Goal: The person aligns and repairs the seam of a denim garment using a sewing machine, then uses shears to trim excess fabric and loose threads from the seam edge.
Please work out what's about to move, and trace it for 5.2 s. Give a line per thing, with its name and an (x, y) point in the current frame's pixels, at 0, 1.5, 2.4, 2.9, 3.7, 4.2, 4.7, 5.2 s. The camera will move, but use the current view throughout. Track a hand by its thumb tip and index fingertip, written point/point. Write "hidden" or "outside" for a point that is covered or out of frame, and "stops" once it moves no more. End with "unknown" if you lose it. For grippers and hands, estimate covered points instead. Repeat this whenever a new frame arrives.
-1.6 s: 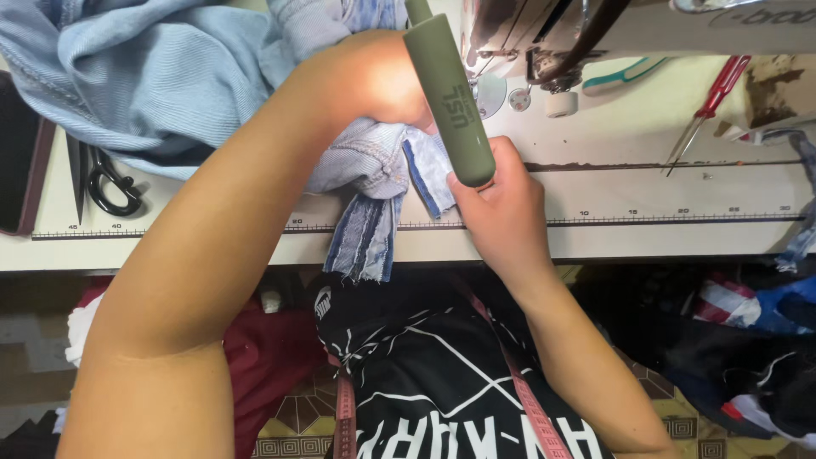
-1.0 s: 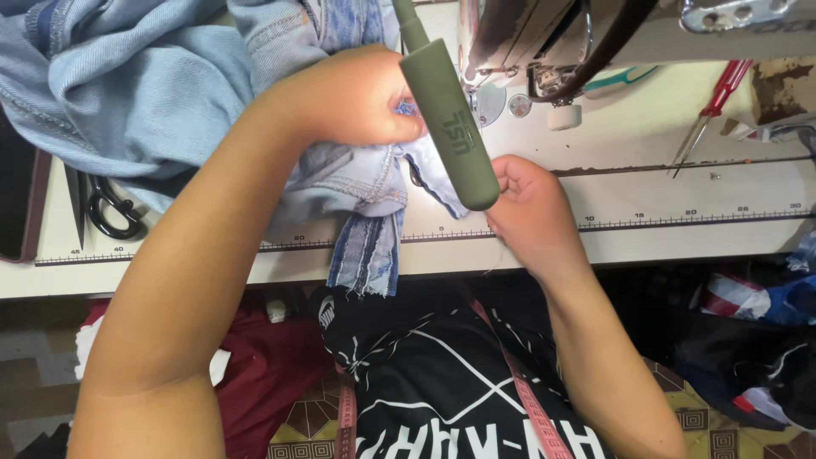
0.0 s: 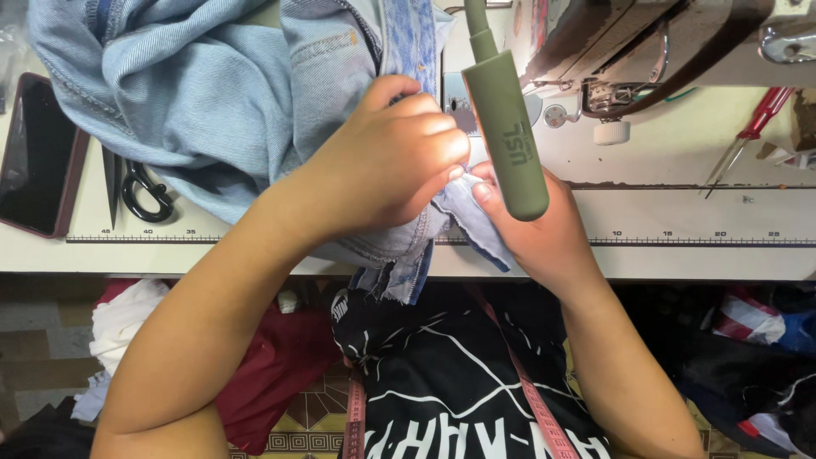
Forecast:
light blue denim jeans: (261, 115) (270, 127) (276, 123) (284, 117) (288, 115) (288, 119) (293, 120) (292, 114)
left hand: (443, 165)/(428, 173) (465, 200)/(480, 194) (467, 173)/(457, 166) (474, 183)/(489, 177) (468, 210)/(470, 210) (462, 216)/(464, 213) (460, 224)/(462, 224) (486, 220)/(484, 215)
right hand: (478, 187)/(475, 175) (483, 199)/(481, 193) (486, 183)/(494, 195) (496, 210)/(506, 218) (495, 233)/(510, 218) (533, 246)/(529, 231) (532, 234)/(524, 230) (553, 236)/(534, 240)

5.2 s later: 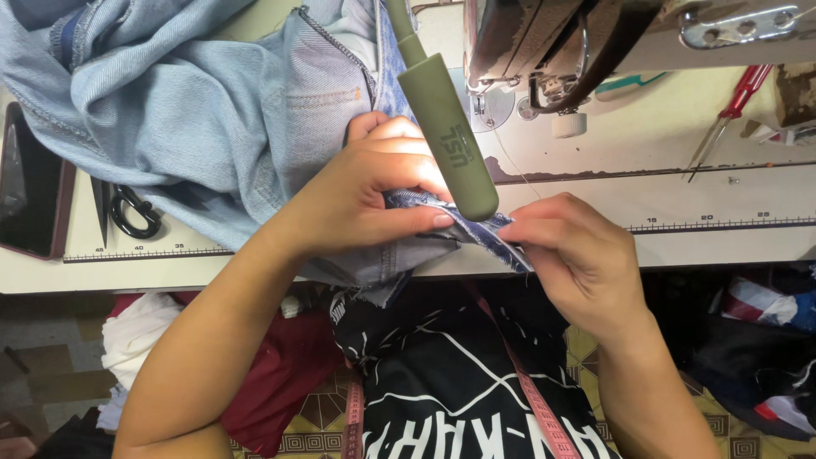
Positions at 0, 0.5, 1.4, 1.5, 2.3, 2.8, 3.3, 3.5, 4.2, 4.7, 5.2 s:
light blue denim jeans: (249, 128) (247, 123) (244, 126) (245, 127) (245, 131) (244, 136) (249, 132) (252, 123) (245, 115) (227, 118) (237, 128)
left hand: (452, 220)/(451, 215) (454, 207)/(449, 205) (449, 199)/(447, 194) (451, 205)/(451, 202) (455, 213)/(455, 208) (445, 187)/(430, 195) (457, 154)/(434, 165) (478, 129)/(451, 138) (449, 74)/(437, 67) unknown
right hand: (524, 231)/(503, 237) (509, 230)/(521, 218) (524, 221)/(529, 219) (531, 216)/(545, 220) (542, 216)/(583, 217) (531, 211)/(569, 185) (501, 197)/(521, 187) (495, 180)/(509, 180) (502, 182)/(498, 194) (481, 177)/(486, 195) (463, 191)/(484, 206)

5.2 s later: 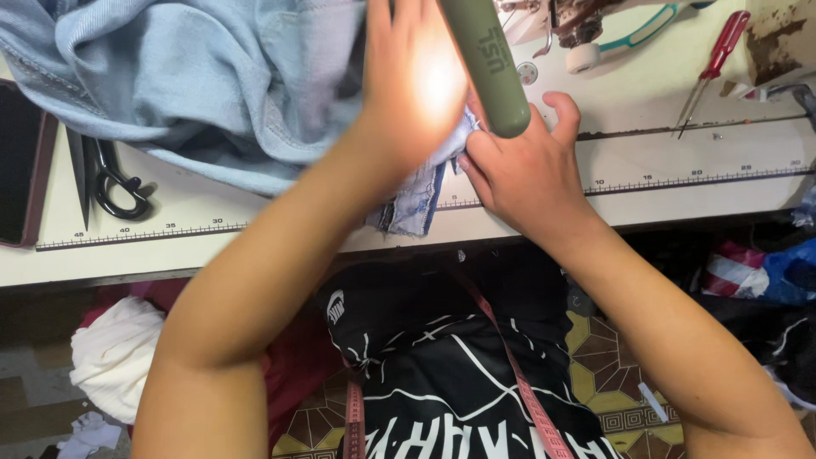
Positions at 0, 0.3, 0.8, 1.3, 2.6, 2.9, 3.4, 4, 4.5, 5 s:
light blue denim jeans: (242, 83) (238, 73) (255, 50) (253, 60) (265, 73) (254, 73) (282, 74) (280, 84) (268, 81) (271, 79)
left hand: (448, 54)/(464, 12) (441, 94)/(448, 101) (461, 86)/(475, 79) (439, 93)/(434, 107) (447, 74)/(454, 83) (456, 66)/(463, 72) (461, 75)/(462, 76) (459, 125)/(455, 132) (451, 106)/(459, 118) (467, 105)/(450, 129)
right hand: (469, 153)/(491, 166) (463, 154)/(481, 160) (493, 132)/(499, 114) (497, 92)/(492, 88) (496, 111)/(483, 95) (507, 112)/(491, 109) (491, 115)/(481, 100) (491, 135)/(482, 117) (492, 124)/(491, 89) (499, 120)/(494, 124)

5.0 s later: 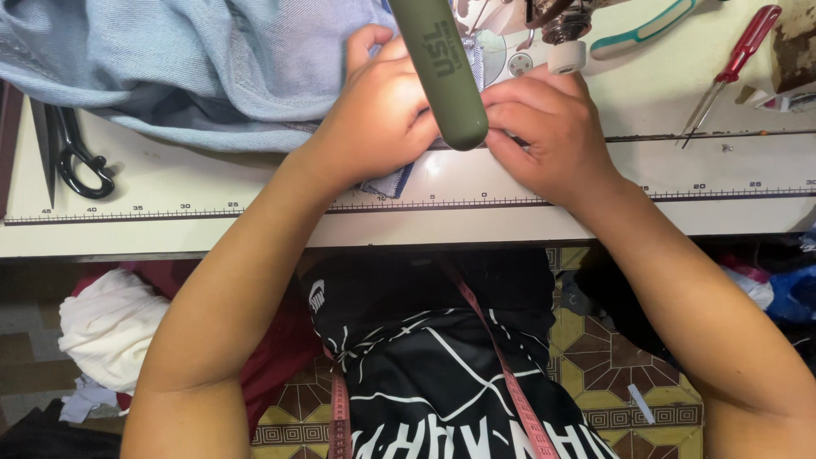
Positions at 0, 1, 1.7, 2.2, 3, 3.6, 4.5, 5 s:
light blue denim jeans: (236, 64) (245, 66) (240, 70) (247, 77) (250, 80) stops
left hand: (451, 102)/(432, 128) (454, 100)/(462, 86) (446, 87)/(429, 109) (434, 92)/(436, 85) (454, 87)/(428, 98) (458, 79)/(440, 91) stops
right hand: (488, 120)/(482, 124) (488, 120)/(483, 131) (496, 127)/(489, 138) (496, 121)/(490, 132) (491, 121)/(489, 132) (491, 125)/(481, 135) (491, 149)/(488, 137) (495, 143)/(488, 148)

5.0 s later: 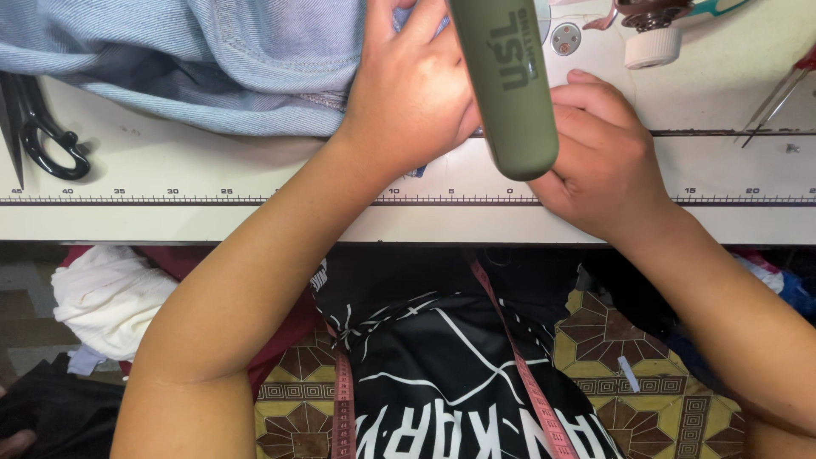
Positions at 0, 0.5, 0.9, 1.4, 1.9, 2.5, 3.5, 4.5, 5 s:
light blue denim jeans: (242, 57) (242, 61) (244, 64) (244, 55) (235, 49) (236, 40) (234, 30) (225, 16) (234, 11)
left hand: (493, 65)/(473, 73) (496, 67)/(485, 49) (505, 68)/(499, 30) (472, 98)/(477, 92) (475, 95)/(460, 78) (482, 110)/(467, 85) (476, 123)/(462, 96) (486, 123)/(512, 64) (489, 128)/(513, 70)
right hand: (527, 136)/(518, 141) (534, 111)/(512, 125) (509, 120)/(528, 122) (487, 152)/(496, 132) (490, 153)/(535, 171) (516, 142)/(540, 182) (491, 152)/(499, 148) (507, 149)/(499, 153) (799, 248)/outside

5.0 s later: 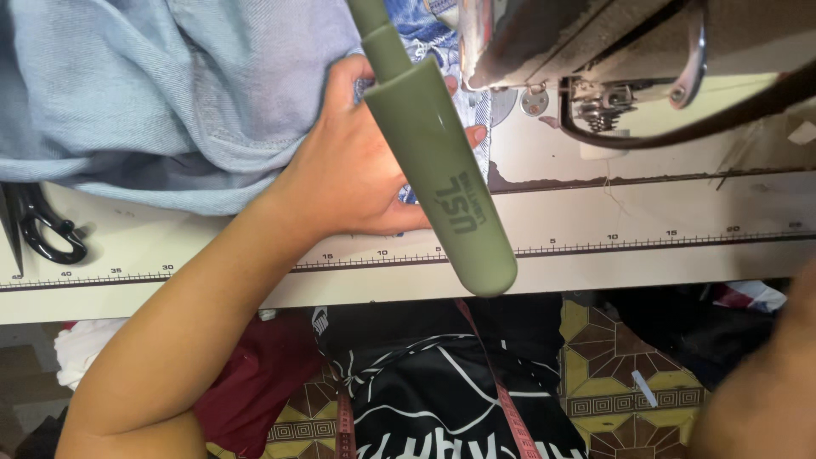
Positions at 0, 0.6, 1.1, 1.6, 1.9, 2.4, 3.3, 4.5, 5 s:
light blue denim jeans: (210, 105) (215, 108) (212, 117) (202, 123) (210, 123) (219, 123) (227, 119) stops
left hand: (465, 185)/(483, 132) (465, 180)/(483, 126) (453, 168)/(479, 132) (447, 161)/(460, 144) (447, 161)/(430, 188) (437, 156)/(426, 183) (462, 163)/(437, 153) (452, 170)/(420, 174) (437, 165)/(412, 167)
right hand: (790, 265)/(807, 224) (715, 276)/(718, 252) (502, 196)/(489, 185) (510, 201)/(491, 200) (506, 205)/(497, 204) (507, 202)/(488, 195) (489, 208)/(480, 189) (492, 207)/(486, 196) (486, 204)/(492, 195)

